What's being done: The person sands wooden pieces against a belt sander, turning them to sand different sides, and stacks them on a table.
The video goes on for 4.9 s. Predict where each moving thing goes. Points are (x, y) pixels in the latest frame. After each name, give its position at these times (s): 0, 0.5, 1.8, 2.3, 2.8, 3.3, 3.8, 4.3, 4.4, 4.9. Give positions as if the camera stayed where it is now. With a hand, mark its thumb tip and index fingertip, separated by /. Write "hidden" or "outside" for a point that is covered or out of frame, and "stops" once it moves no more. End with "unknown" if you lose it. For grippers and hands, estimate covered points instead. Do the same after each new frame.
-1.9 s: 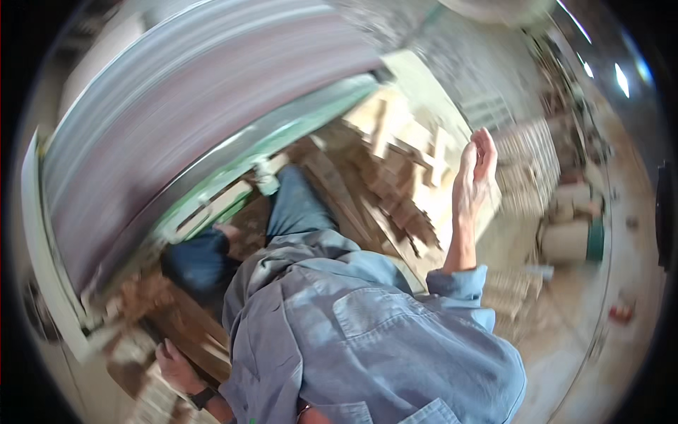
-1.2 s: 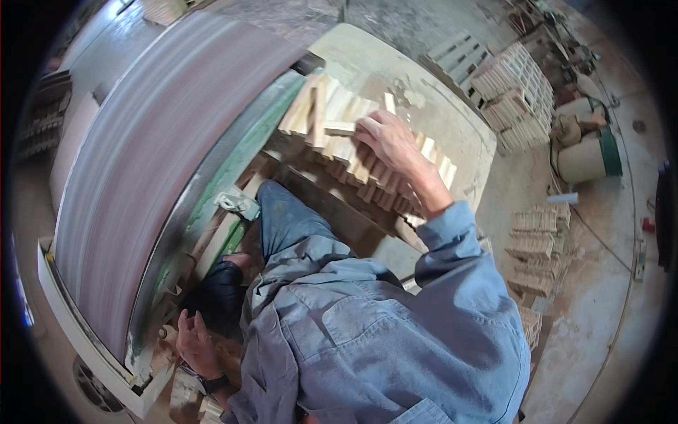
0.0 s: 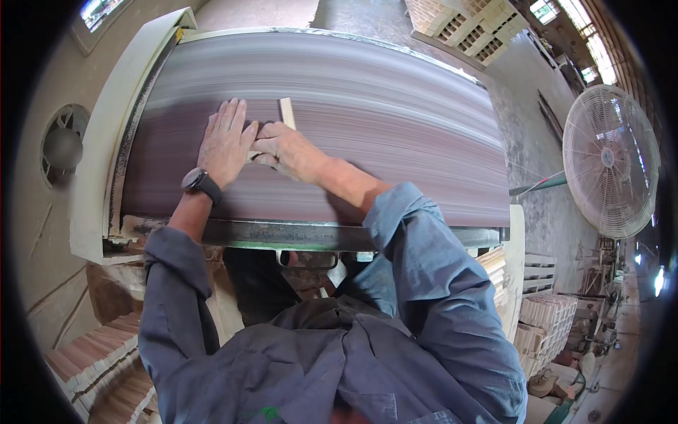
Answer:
H-shaped wooden frame: (257, 153) (314, 158) (374, 223) (263, 155) (278, 139) (318, 142) (379, 138) (394, 190) (385, 191) (350, 161)
left hand: (252, 131)/(242, 103) (313, 138)/(301, 106) (365, 302)/(357, 227) (237, 129)/(226, 124) (272, 140)/(260, 111) (324, 144)/(311, 109) (387, 142)/(379, 109) (362, 196)/(369, 160) (329, 184)/(335, 153) (310, 204)/(303, 197)
right hand: (259, 162)/(252, 155) (316, 172)/(313, 163) (391, 226)/(377, 212) (277, 164)/(272, 154) (275, 141)/(273, 136) (327, 145)/(322, 140) (387, 145)/(387, 138) (410, 204)/(409, 198) (407, 201)/(405, 195) (313, 178)/(309, 170)

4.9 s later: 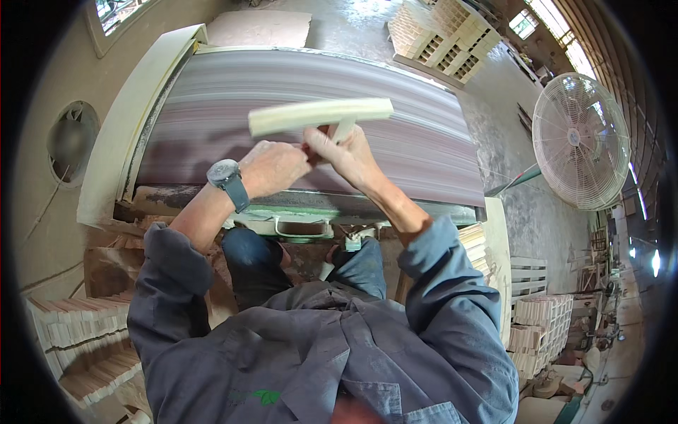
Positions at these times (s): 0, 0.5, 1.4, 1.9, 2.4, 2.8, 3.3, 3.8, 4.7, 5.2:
H-shaped wooden frame: (337, 132) (313, 101) (406, 139) (337, 139) (319, 106) (320, 109) (374, 127) (376, 151) (322, 151) (326, 147)
left hand: (305, 167)/(300, 164) (290, 151)/(283, 122) (350, 179)/(357, 157) (321, 141)/(319, 127) (286, 145)/(269, 106) (300, 160)/(290, 126) (351, 171)/(341, 134) (357, 135)/(351, 115) (302, 113)/(301, 96) (316, 106)/(310, 86)
right hand: (310, 131)/(306, 132) (296, 102)/(295, 103) (381, 136)/(373, 139) (326, 151)/(325, 119) (302, 108)/(298, 111) (304, 109)/(303, 111) (358, 125)/(355, 128) (368, 156)/(371, 142) (330, 154)/(331, 146) (333, 150)/(336, 146)

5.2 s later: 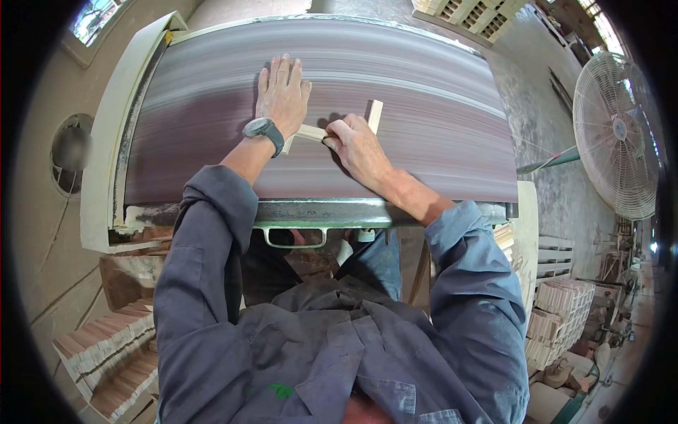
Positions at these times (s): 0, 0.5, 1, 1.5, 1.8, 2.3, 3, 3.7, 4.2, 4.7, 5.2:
H-shaped wooden frame: (321, 135) (345, 129) (379, 138) (371, 173) (311, 132) (314, 130) (329, 122) (373, 116) (392, 154) (318, 198) (266, 137)
left hand: (307, 84)/(296, 61) (335, 77)/(327, 55) (374, 87)/(367, 64) (334, 112)/(328, 121) (277, 86)/(277, 120) (290, 85)/(283, 71) (309, 83)/(312, 53) (358, 79)/(367, 51) (374, 99)/(374, 78) (259, 126)/(277, 112) (206, 120)/(217, 127)
right hand: (329, 140)/(333, 135) (355, 134)/(357, 127) (385, 146)/(389, 139) (395, 137)/(378, 152) (340, 143)/(346, 120) (327, 141)/(325, 133) (338, 131)/(340, 127) (380, 128)/(383, 124) (399, 166)/(400, 157) (344, 198)/(317, 191) (349, 142)/(321, 147)

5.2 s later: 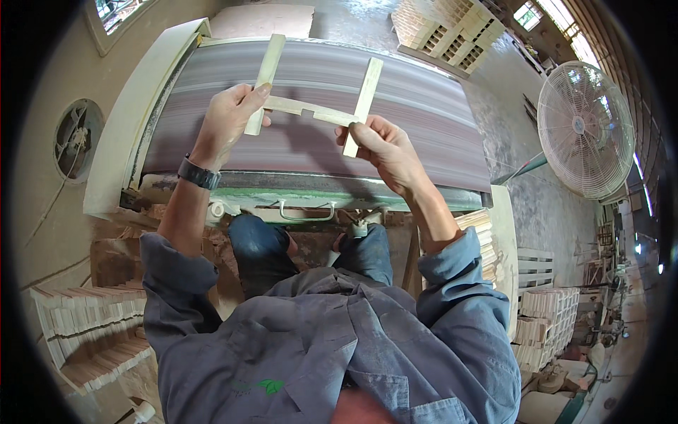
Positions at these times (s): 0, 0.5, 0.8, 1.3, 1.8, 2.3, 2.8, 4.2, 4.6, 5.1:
H-shaped wooden frame: (309, 109) (304, 117) (312, 139) (294, 222) (188, 281) (160, 315) (156, 314) (148, 292) hidden hidden
H-shaped wooden frame: hidden hidden hidden hidden hidden hidden hidden (462, 353) (519, 296) (319, 179)
left hand: (267, 88)/(268, 100) (265, 86)/(269, 89) (267, 79)/(278, 83) (236, 165)/(225, 149) (204, 282)/(195, 283) (162, 303)/(157, 308) (159, 318)/(150, 313) (146, 313)/(134, 305) (182, 277)/(171, 266) (291, 146)/(294, 153)
right hand: (369, 116)/(345, 123) (346, 130)/(335, 130) (353, 154)/(343, 154) (341, 195)/(331, 207) (272, 266)/(274, 274) (315, 234)/(312, 241) (392, 230)/(381, 230) (458, 348)/(461, 345) (509, 297)/(518, 290) (330, 192)/(326, 172)

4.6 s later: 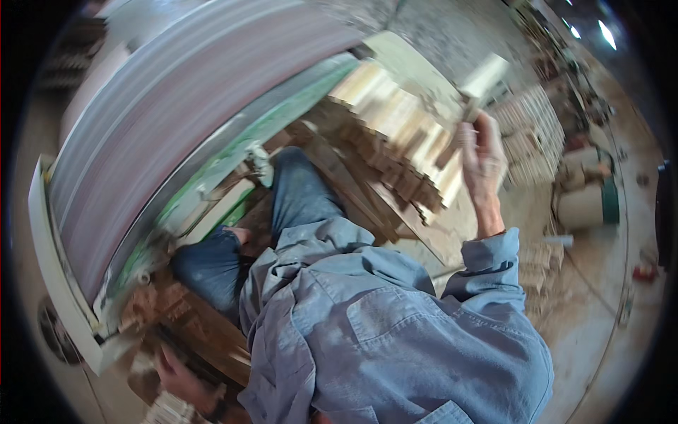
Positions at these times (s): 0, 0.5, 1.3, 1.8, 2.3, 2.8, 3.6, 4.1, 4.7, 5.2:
H-shaped wooden frame: (466, 122) (150, 193) (119, 189) (129, 164) (138, 138) (156, 125) (184, 114) (152, 131) (128, 154) (128, 162)
left hand: (167, 353)/(158, 351) (113, 194)/(127, 192) (106, 174)/(90, 170) unknown
right hand: (455, 131)/(460, 115) (163, 194)/(147, 184) (122, 188)/(115, 187) (135, 164)/(127, 162) (143, 139)/(135, 137) (163, 126)/(153, 124) (189, 115)/(180, 110) (148, 115)/(151, 125) (132, 149)/(125, 146) (128, 163)/(122, 160)

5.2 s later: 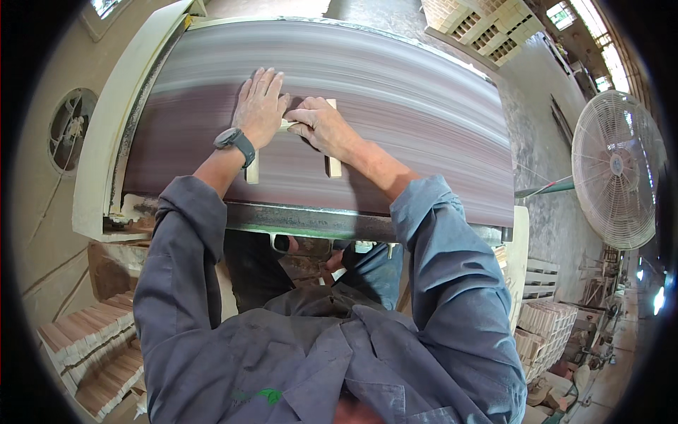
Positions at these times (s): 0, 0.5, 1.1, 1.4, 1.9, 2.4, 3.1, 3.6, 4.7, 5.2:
H-shaped wooden frame: (290, 125) (314, 132) (358, 120) (377, 120) (399, 141) (409, 203) (368, 116) (359, 96) (432, 150) (381, 168)
left hand: (285, 97)/(280, 74) (310, 105)/(305, 81) (357, 94)/(356, 71) (376, 94)/(376, 72) (401, 115)/(402, 93) (384, 178)/(388, 182) (243, 76)/(262, 96) (316, 88)/(308, 72) (402, 138)/(408, 119) (351, 176)/(323, 186)
right hand: (291, 130)/(287, 119) (317, 139)/(312, 128) (362, 125)/(358, 113) (380, 125)/(378, 112) (400, 148)/(399, 137) (401, 186)/(393, 182) (354, 135)/(358, 97) (341, 83)/(338, 95) (417, 138)/(415, 145) (414, 174)/(410, 148)

